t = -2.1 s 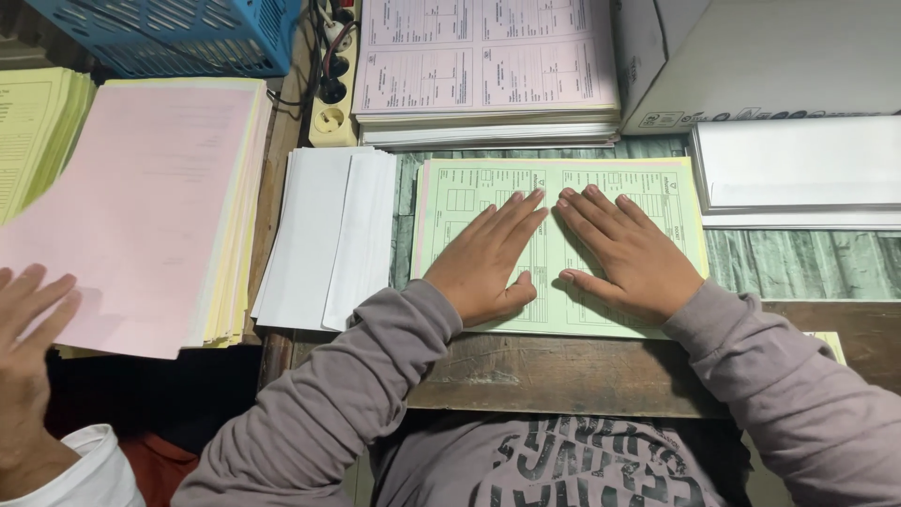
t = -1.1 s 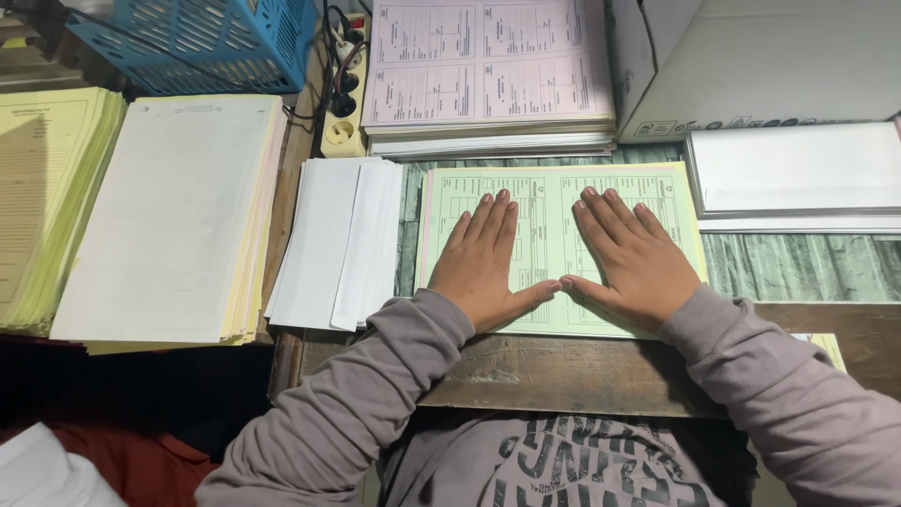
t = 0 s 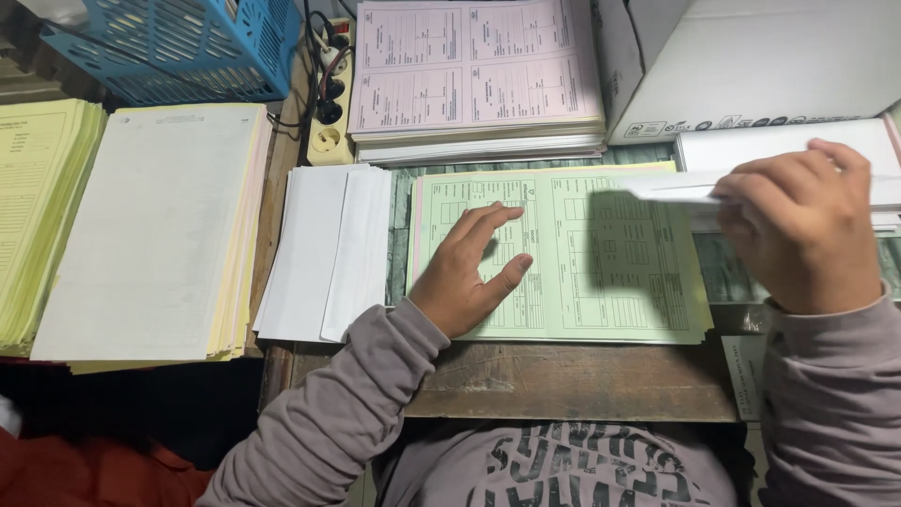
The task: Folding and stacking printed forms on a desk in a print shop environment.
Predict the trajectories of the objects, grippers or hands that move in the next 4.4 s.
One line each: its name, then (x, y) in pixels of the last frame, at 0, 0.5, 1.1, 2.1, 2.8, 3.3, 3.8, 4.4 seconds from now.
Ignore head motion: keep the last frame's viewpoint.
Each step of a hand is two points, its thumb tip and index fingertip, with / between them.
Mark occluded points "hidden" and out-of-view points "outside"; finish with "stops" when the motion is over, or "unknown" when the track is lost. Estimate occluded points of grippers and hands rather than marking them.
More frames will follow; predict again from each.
white envelope: (767, 186) (562, 268) (560, 256) (558, 250) (548, 228) (534, 214) (545, 234) (546, 235)
creased yellow printed form: hidden hidden (544, 255) (560, 240) (743, 213) (485, 208) stops
left hand: (525, 258)/(521, 214) (549, 322)/(546, 220) (517, 288)/(527, 211) (516, 286)/(527, 211) (485, 256)/(502, 198) (474, 245)/(488, 189) (539, 302)/(540, 219) (546, 310)/(552, 243)
right hand: (717, 201)/(720, 189) (556, 306)/(561, 312) (555, 337)/(565, 292) (553, 322)/(548, 285) (820, 206)/(790, 210) (605, 257)/(601, 244) (573, 276)/(573, 217) (574, 280)/(570, 197)

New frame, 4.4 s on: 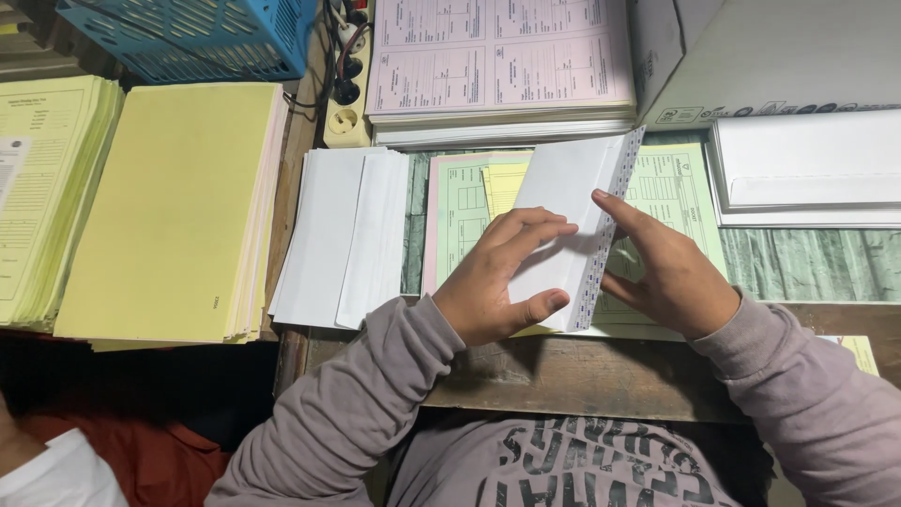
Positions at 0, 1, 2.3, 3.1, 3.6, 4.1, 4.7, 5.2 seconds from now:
white envelope: (570, 225) (563, 221) (360, 227) (346, 230) stops
creased yellow printed form: (504, 194) (504, 194) (539, 244) (559, 235) (634, 199) (639, 237) (601, 197) (620, 190)
left hand: (568, 304)/(575, 234) (573, 301)/(577, 263) (356, 322)/(369, 287) (546, 231)/(546, 211) (560, 273)/(561, 178) (557, 247)/(580, 228) (543, 224)/(520, 218) (592, 283)/(580, 265)
right hand: (596, 273)/(596, 185) (591, 241)/(585, 236) (579, 292)/(561, 262) (601, 286)/(588, 269) (675, 238)/(686, 208) (684, 277)/(676, 243) (631, 295)/(668, 298) (591, 326)/(601, 226)

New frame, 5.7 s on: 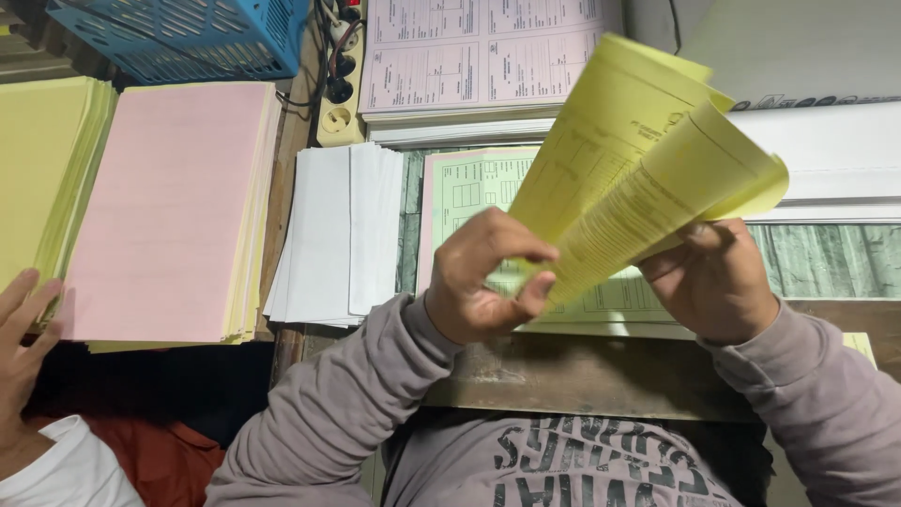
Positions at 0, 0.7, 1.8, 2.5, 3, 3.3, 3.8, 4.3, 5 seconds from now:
creased yellow printed form: (641, 176) (595, 216) (579, 197) (563, 235) stops
left hand: (548, 269)/(550, 262) (495, 281)/(486, 237) (437, 164)/(446, 159) (449, 208)/(416, 148) (554, 287)/(557, 208) (558, 270)/(517, 189) (563, 263)/(505, 164) (554, 257)/(487, 182) (529, 223)/(463, 157)
right hand: (685, 229)/(650, 185) (675, 190)/(666, 162) (755, 134)/(753, 165) (682, 196)/(700, 165) (558, 267)/(556, 194) (571, 243)/(603, 176) (583, 234)/(611, 156) (559, 258)/(581, 186) (608, 220)/(625, 169)

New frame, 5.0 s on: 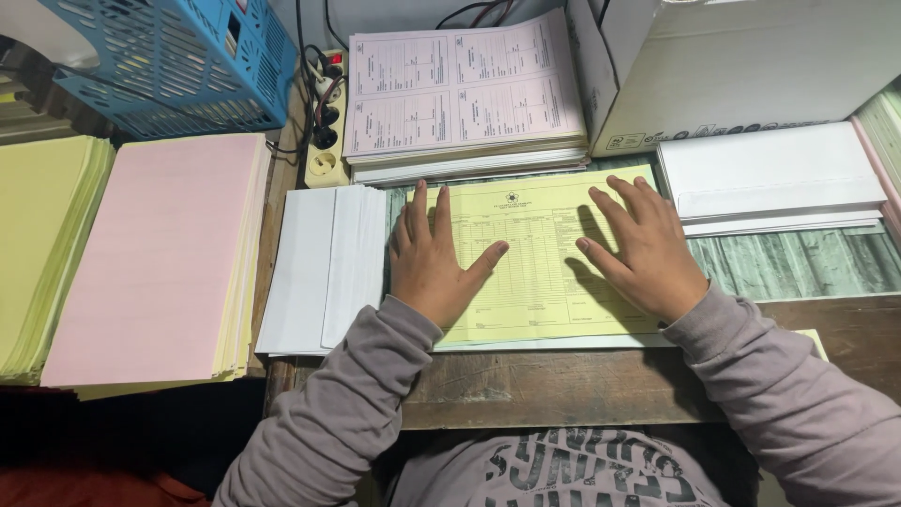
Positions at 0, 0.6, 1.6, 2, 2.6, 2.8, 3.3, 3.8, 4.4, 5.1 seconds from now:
creased yellow printed form: (538, 258) (538, 258) (538, 258) (538, 258) (538, 259) (534, 259) (542, 264) (559, 242) (554, 204) (555, 186)
stack of green and pastel printed forms: (543, 342) (543, 342) (543, 342) (543, 342) (545, 262) (543, 262) (546, 268) (564, 243) (558, 199) (558, 181)
left hand: (506, 244)/(443, 190) (505, 258)/(453, 196) (525, 351)/(555, 258) (523, 356)/(548, 267) (529, 358)/(550, 266) (529, 357)/(549, 265) (529, 358)/(551, 266) (493, 236)/(458, 203) (423, 215)/(398, 174) (439, 213)/(401, 174)
right hand: (578, 239)/(590, 193) (572, 260)/(575, 211) (562, 203)/(574, 176) (553, 208)/(583, 180) (604, 201)/(601, 152) (625, 196)/(615, 158) (615, 270)/(605, 222) (667, 244)/(663, 206) (707, 203)/(751, 139) (692, 208)/(719, 144)

